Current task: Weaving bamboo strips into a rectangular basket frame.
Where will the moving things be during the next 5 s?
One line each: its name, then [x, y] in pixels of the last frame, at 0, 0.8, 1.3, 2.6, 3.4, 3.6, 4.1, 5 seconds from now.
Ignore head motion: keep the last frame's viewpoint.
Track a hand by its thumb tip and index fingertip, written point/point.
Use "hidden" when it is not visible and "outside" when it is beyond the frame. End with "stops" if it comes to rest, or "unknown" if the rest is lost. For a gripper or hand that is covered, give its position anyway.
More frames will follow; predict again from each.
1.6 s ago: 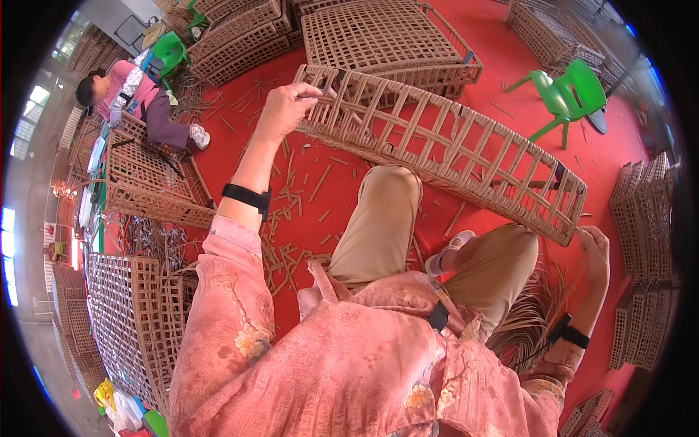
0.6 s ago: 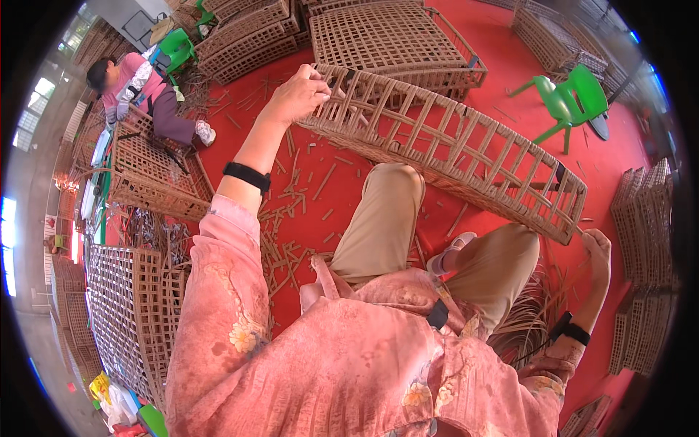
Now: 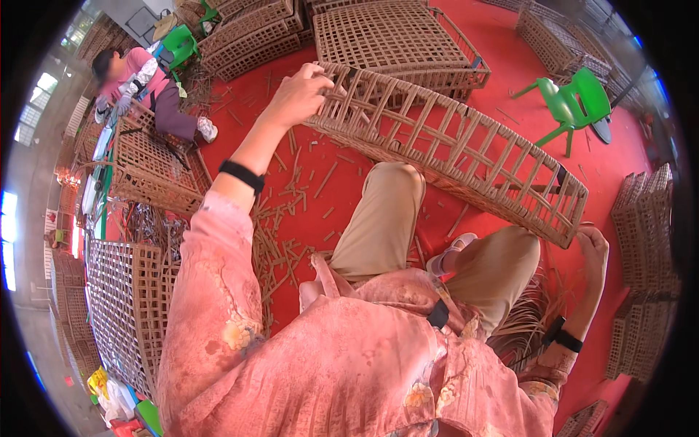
woven rectangular basket frame: [451, 147] [434, 141] [419, 141] [477, 160] [478, 161] [476, 160] [469, 158] [455, 151]
long flat bamboo strip: [446, 160] [433, 142] [334, 93] [469, 169] [470, 168] [470, 168] [466, 165] [434, 146]
left hand: [315, 94]/[324, 84] [311, 86]/[315, 78] [211, 62]/[208, 54] [283, 84]/[279, 97] [283, 82]/[278, 94] [281, 82]/[277, 92] [281, 84]/[277, 85] [283, 93]/[283, 93]
right hand: [580, 233]/[578, 233] [582, 219]/[587, 207] [383, 105]/[386, 82] [571, 246]/[576, 238] [569, 249]/[568, 236] [571, 245]/[571, 234] [581, 226]/[580, 221] [498, 211]/[513, 198]

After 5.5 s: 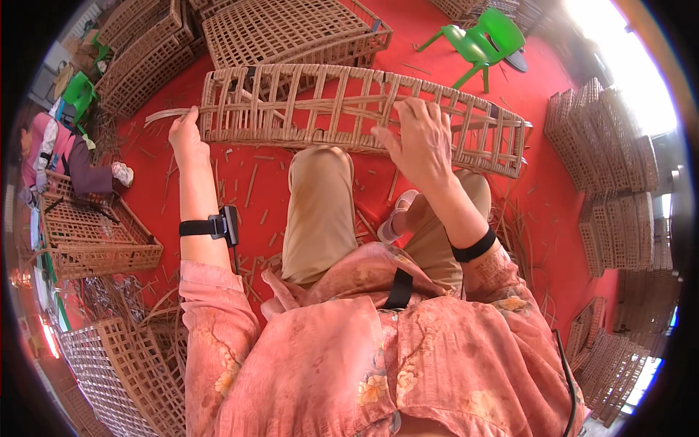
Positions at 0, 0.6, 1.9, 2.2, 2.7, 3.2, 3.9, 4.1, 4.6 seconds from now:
woven rectangular basket frame: [360, 111] [348, 109] [337, 108] [343, 107] [338, 107] [331, 106] [353, 106] [384, 96] [399, 92]
long flat bamboo strip: [344, 113] [332, 114] [279, 101] [258, 101] [258, 108] [267, 100] [299, 106] [289, 86] [334, 77]
left hand: [192, 105]/[194, 108] [193, 108]/[195, 110] [204, 89]/[200, 91] [167, 110]/[171, 121] [205, 91]/[219, 89] [210, 87]/[203, 102] [243, 123]/[237, 123] [289, 117]/[284, 112] [308, 87]/[309, 102]
right hand: [379, 132]/[396, 114] [335, 148]/[348, 129] [305, 127]/[317, 118] [309, 128]/[319, 118] [308, 125]/[314, 113] [319, 131]/[325, 99] [268, 141]/[257, 124] [335, 112]/[321, 85] [411, 83]/[403, 55]

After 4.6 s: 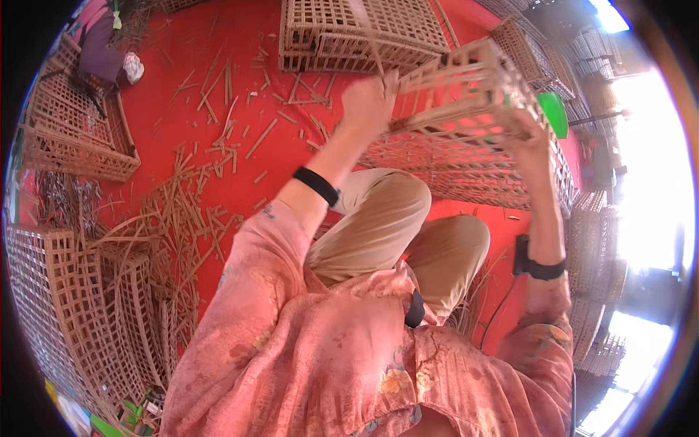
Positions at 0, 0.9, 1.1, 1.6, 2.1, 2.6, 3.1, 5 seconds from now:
woven rectangular basket frame: [475, 137] [474, 143] [487, 137] [470, 114] [424, 120] [431, 133] [427, 133] [442, 136]
long flat bamboo strip: [421, 85] [434, 131] [417, 107] [416, 108] [412, 110] [416, 138] [418, 140] [425, 143]
left hand: [393, 80]/[381, 94] [304, 124]/[299, 137] [244, 122]/[256, 128] [270, 112]/[286, 121] [260, 87]/[263, 78] [288, 56]/[282, 51] [293, 45]/[292, 40] [380, 136]/[407, 125]
right hand: [491, 136]/[495, 108] [585, 206]/[591, 193] [562, 170]/[570, 156] [414, 54]/[426, 20] [317, 90]/[315, 58] [323, 116]/[330, 87] [333, 117]/[344, 89] [407, 145]/[416, 129]

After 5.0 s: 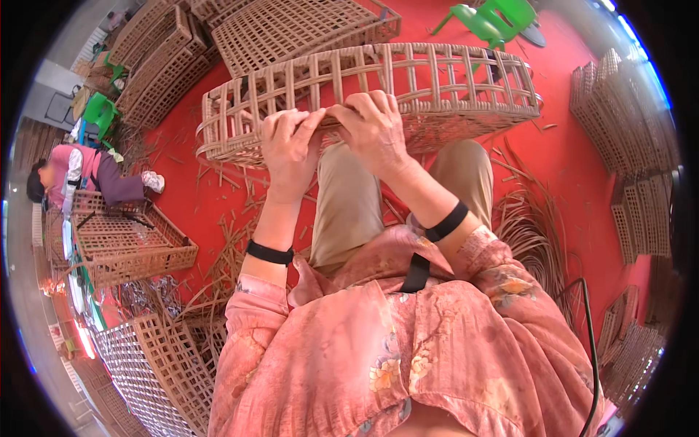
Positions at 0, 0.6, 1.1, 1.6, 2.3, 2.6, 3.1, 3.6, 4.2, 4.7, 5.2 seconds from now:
woven rectangular basket frame: [366, 98] [377, 95] [389, 96] [389, 93] [400, 99] [405, 97] [401, 97] [410, 94] stops
long flat bamboo strip: [355, 115] [378, 110] [382, 125] [401, 120] [419, 123] [426, 123] [418, 123] [414, 123] stops
left hand: [319, 134]/[325, 113] [375, 123]/[376, 92] [367, 131]/[376, 114] [384, 131]/[391, 96] [403, 132]/[421, 119] [409, 134]/[423, 107] [437, 129]/[456, 114] [468, 139]/[483, 114] [492, 136]/[490, 113] stops
right hand: [342, 126]/[335, 110] [397, 114]/[390, 88] [393, 129]/[398, 116] [453, 132]/[449, 105] [444, 133]/[442, 120] [455, 134]/[453, 117] [479, 136]/[480, 118] [502, 137]/[506, 115] [504, 136]/[507, 121] [506, 141]/[514, 126] [536, 108]/[531, 108]

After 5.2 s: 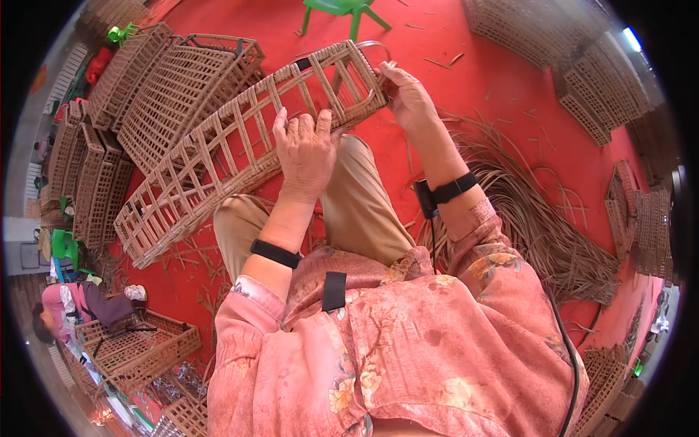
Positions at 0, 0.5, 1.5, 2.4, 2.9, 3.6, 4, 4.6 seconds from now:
woven rectangular basket frame: [249, 140] [246, 144] [226, 160] [211, 169] [220, 162] [214, 166] [221, 163] [234, 148]
long flat bamboo strip: [264, 167] [261, 172] [254, 175] [241, 187] [250, 179] [242, 187] [243, 185] [260, 172]
left hand: [338, 129]/[327, 112] [335, 129]/[322, 116] [341, 132]/[332, 112] [331, 150]/[329, 128] [205, 220]/[178, 205] [165, 261]/[152, 251] [144, 255]/[136, 245] [129, 246]/[127, 242]
right hand: [386, 63]/[382, 66] [416, 68]/[413, 62] [364, 126]/[355, 109] [354, 125]/[349, 111] [350, 128]/[349, 109] [349, 129]/[349, 109] [355, 128]/[350, 109] [357, 87]/[361, 73]

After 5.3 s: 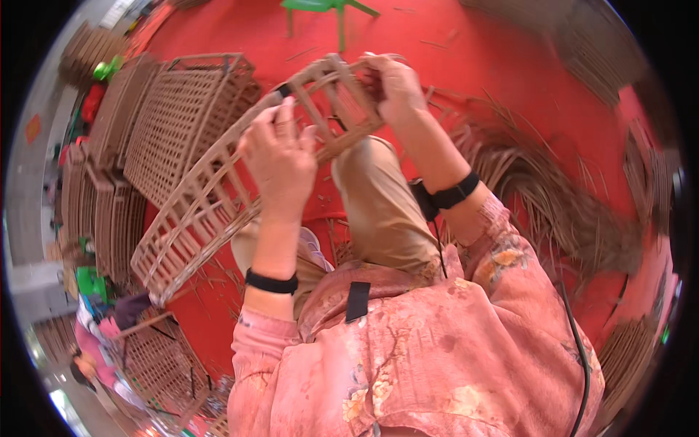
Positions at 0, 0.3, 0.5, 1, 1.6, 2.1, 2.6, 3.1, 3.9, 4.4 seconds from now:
woven rectangular basket frame: [246, 169] [266, 162] [263, 157] [260, 151] [264, 161] [243, 174] stops
long flat bamboo strip: hidden hidden hidden [468, 224] [455, 184] [435, 159] [448, 220] [407, 97] [382, 86] [353, 98]
left hand: [304, 128]/[289, 102] [297, 138]/[286, 116] [295, 146]/[277, 124] [278, 147]/[266, 127] [291, 143]/[275, 125] [363, 227]/[360, 214] [357, 233]/[352, 234] [306, 122]/[304, 120] [303, 130]/[302, 126] [278, 143]/[271, 131]
right hand: [361, 56]/[361, 57] [369, 79]/[360, 83] [418, 146]/[413, 147] [466, 222]/[472, 218] [465, 168]/[464, 169] [432, 157]/[429, 160] [368, 231]/[362, 210] [398, 98]/[406, 96] [388, 83]/[391, 86] [363, 87]/[366, 88]

